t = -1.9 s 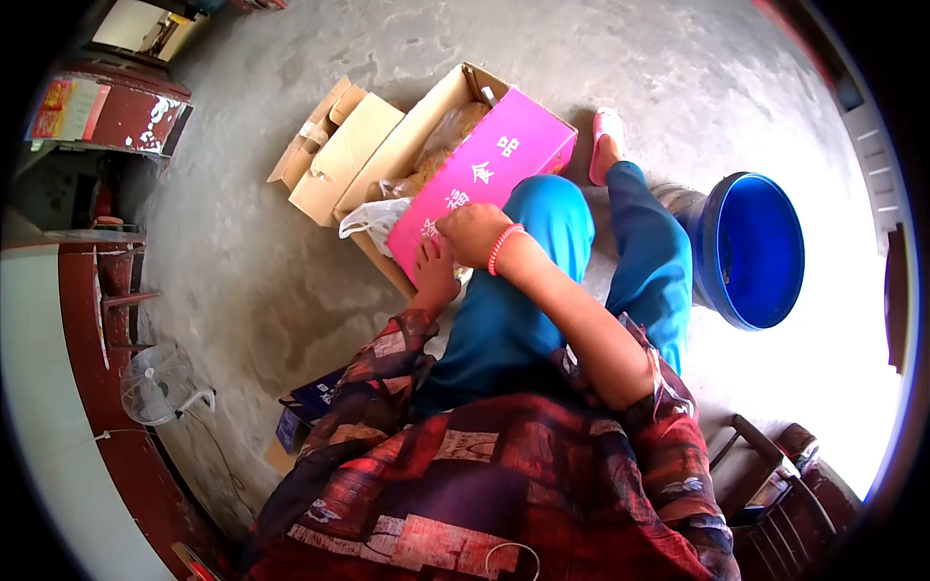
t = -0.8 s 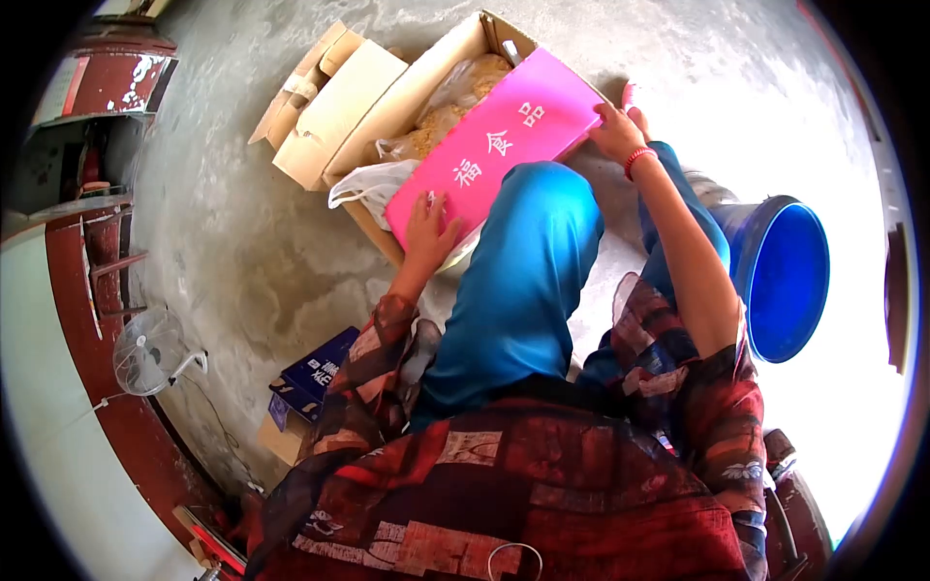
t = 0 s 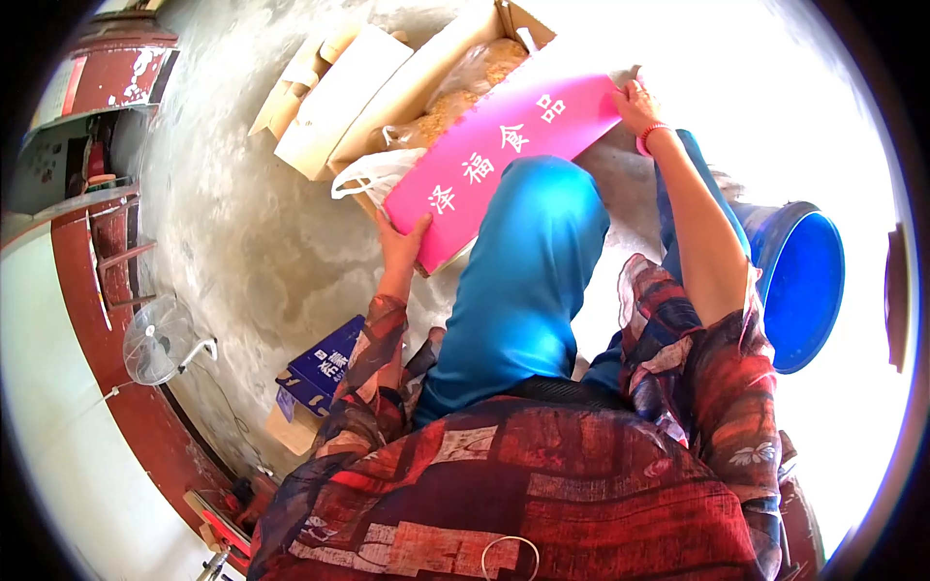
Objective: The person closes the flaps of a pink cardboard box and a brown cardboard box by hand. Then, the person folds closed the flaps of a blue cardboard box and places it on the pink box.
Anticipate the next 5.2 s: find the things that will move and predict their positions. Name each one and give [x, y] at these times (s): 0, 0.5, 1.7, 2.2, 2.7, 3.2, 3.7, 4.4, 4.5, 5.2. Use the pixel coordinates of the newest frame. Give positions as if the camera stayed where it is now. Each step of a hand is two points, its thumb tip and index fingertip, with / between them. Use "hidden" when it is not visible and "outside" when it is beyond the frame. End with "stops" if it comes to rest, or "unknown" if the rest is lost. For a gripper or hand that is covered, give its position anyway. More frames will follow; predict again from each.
pink cardboard box: [477, 131] [497, 157] [489, 158] [478, 158] [467, 158] [490, 157] [500, 152] [484, 161] [482, 155] [495, 149]
left hand: [426, 215]/[382, 206] [417, 209]/[390, 191] [429, 173]/[425, 179] [359, 248]/[369, 248] [407, 258]/[399, 241] [375, 260]/[389, 249] [387, 261]/[400, 243] [420, 278]/[409, 265] [410, 276]/[399, 269] [405, 231]/[383, 221]
right hand: [612, 94]/[623, 94] [649, 168]/[656, 176] [589, 180]/[585, 152] [592, 187]/[585, 160] [605, 197]/[598, 173] [603, 182]/[598, 161] [626, 143]/[625, 110] [618, 119]/[614, 91] [603, 122]/[593, 102] [604, 134]/[597, 116]

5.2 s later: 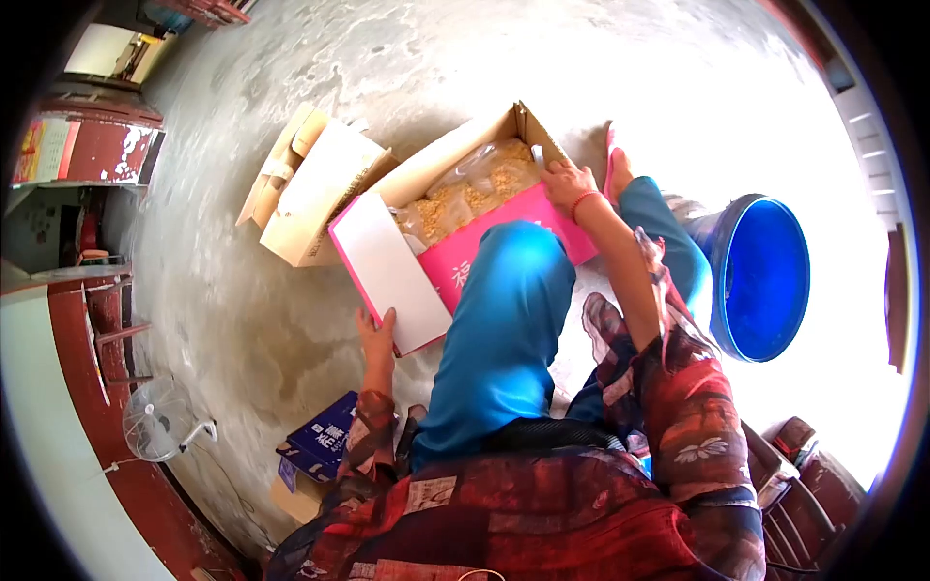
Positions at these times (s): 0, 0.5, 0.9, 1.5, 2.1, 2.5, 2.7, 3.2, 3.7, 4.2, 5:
pink cardboard box: [458, 225] [488, 210] [516, 193] [524, 197] [538, 208] [528, 207] [526, 202] [525, 202] [538, 219] stops
blue plastic bucket: [753, 276] [753, 276] [753, 276] [753, 276] [753, 276] [753, 276] [753, 276] [753, 276] [753, 276] [759, 297] [788, 356]
left hand: [388, 309]/[368, 302] [398, 250]/[387, 246] [411, 198]/[383, 183] [413, 194]/[419, 178] [418, 240]/[412, 240] [361, 263]/[357, 270] [339, 267]/[329, 267] [368, 268]/[356, 262] [402, 264]/[378, 262] stops
right hand: [552, 193]/[544, 178] [575, 210]/[580, 203] [590, 221]/[595, 210] [579, 255]/[572, 233] [592, 289]/[585, 269] [588, 284]/[581, 263] [570, 275]/[568, 262] [569, 277]/[564, 263] [731, 296]/[767, 268] [728, 335]/[735, 321] [767, 386]/[779, 375]

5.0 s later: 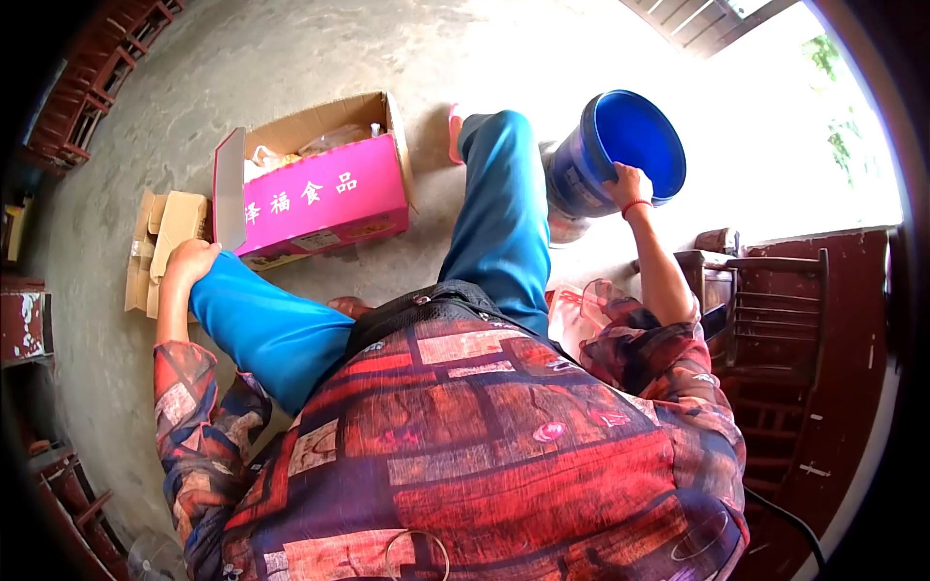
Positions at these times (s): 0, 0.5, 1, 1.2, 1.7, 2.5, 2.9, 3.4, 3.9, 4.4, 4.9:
pink cardboard box: [315, 177] [315, 177] [291, 171] [289, 169] [292, 169] [330, 177] [325, 182] [325, 186] [327, 184] [332, 182] [351, 178]
left hand: [216, 245]/[208, 260] [234, 252]/[224, 260] [263, 228]/[240, 191] [266, 235]/[247, 194] [261, 242]/[250, 193] [302, 234]/[279, 193] [303, 225]/[277, 187] stops
right hand: [606, 182]/[613, 167] [610, 186]/[616, 166] [405, 139]/[388, 125] [359, 181]/[344, 154] [358, 164]/[357, 143] [453, 129]/[458, 117] [445, 141]/[451, 141] [444, 144]/[449, 143] [455, 152]/[461, 151] [478, 167]/[484, 166] [502, 179]/[508, 178]

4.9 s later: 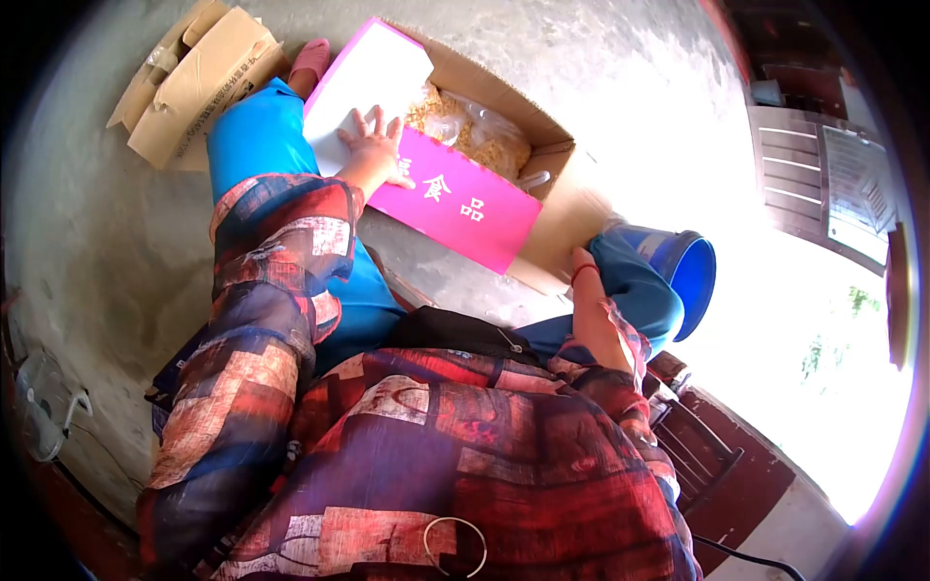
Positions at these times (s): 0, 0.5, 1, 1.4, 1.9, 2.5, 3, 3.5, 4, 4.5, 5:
right hand: [572, 251]/[573, 252] [521, 213]/[543, 198] [471, 242]/[486, 196] [444, 215]/[463, 178] [437, 197]/[450, 166] stops

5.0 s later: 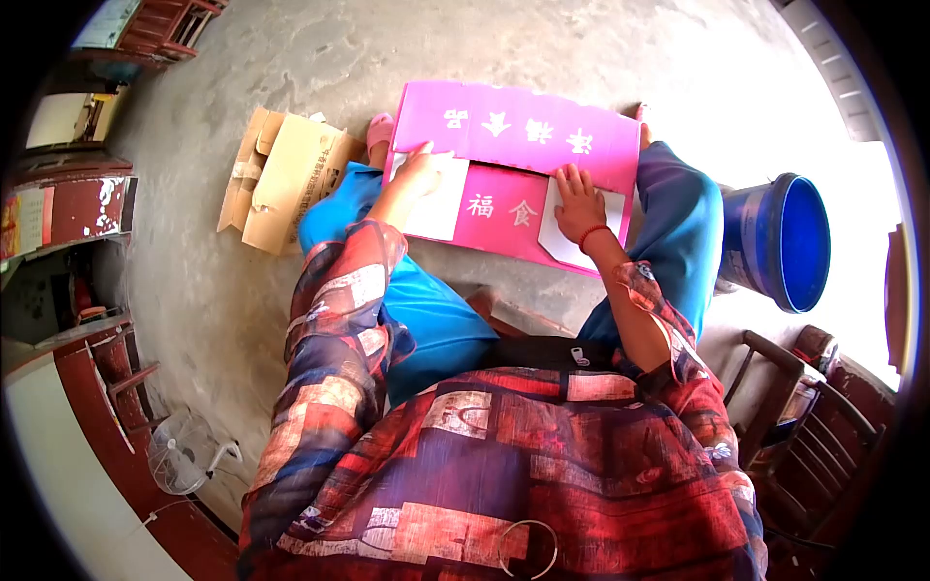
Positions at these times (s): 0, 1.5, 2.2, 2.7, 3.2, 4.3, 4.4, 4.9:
left hand: [437, 178]/[450, 148] [505, 199]/[510, 165] [550, 174]/[568, 142] [570, 150]/[573, 122] [531, 199]/[534, 159] [436, 188]/[394, 176] [448, 184]/[409, 166] [461, 175]/[424, 154]
right hand: [562, 207]/[560, 169] [564, 215]/[561, 178] [552, 220]/[551, 188] [550, 210]/[550, 179] [539, 235]/[533, 226] [563, 210]/[565, 175] [563, 208]/[566, 173] [550, 183]/[549, 154]

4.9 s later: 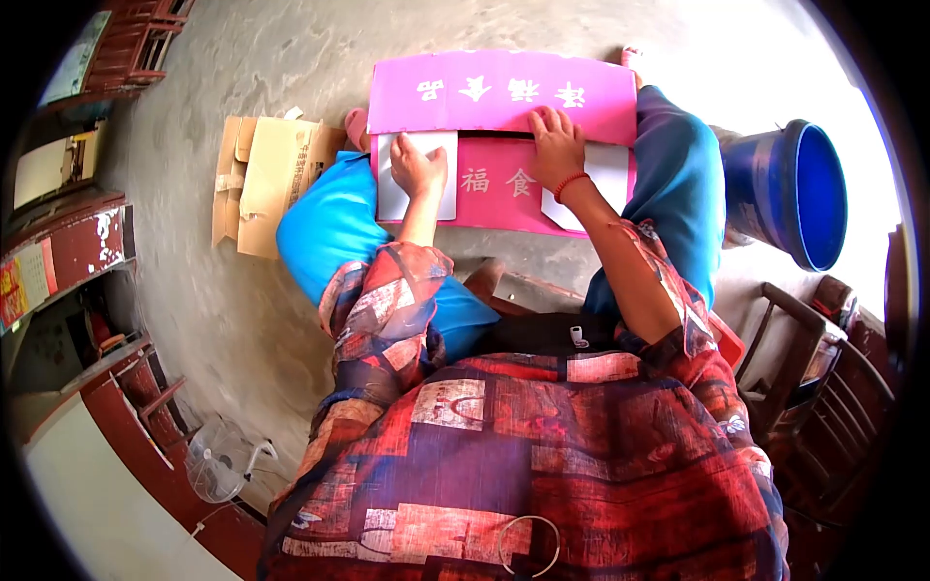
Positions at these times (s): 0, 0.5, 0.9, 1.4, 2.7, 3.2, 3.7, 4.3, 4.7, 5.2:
left hand: [445, 149]/[403, 134] [459, 126]/[396, 115] [466, 115]/[429, 76] [455, 83]/[432, 52] [430, 145]/[434, 111] [431, 140]/[431, 99] [427, 134]/[430, 101] [445, 136]/[463, 106] stops
right hand: [541, 147]/[536, 116] [516, 121]/[499, 88] [507, 84]/[500, 63] [512, 44]/[502, 32] [536, 135]/[505, 108] [546, 123]/[535, 113] [544, 122]/[533, 111] [534, 168]/[523, 167] stops

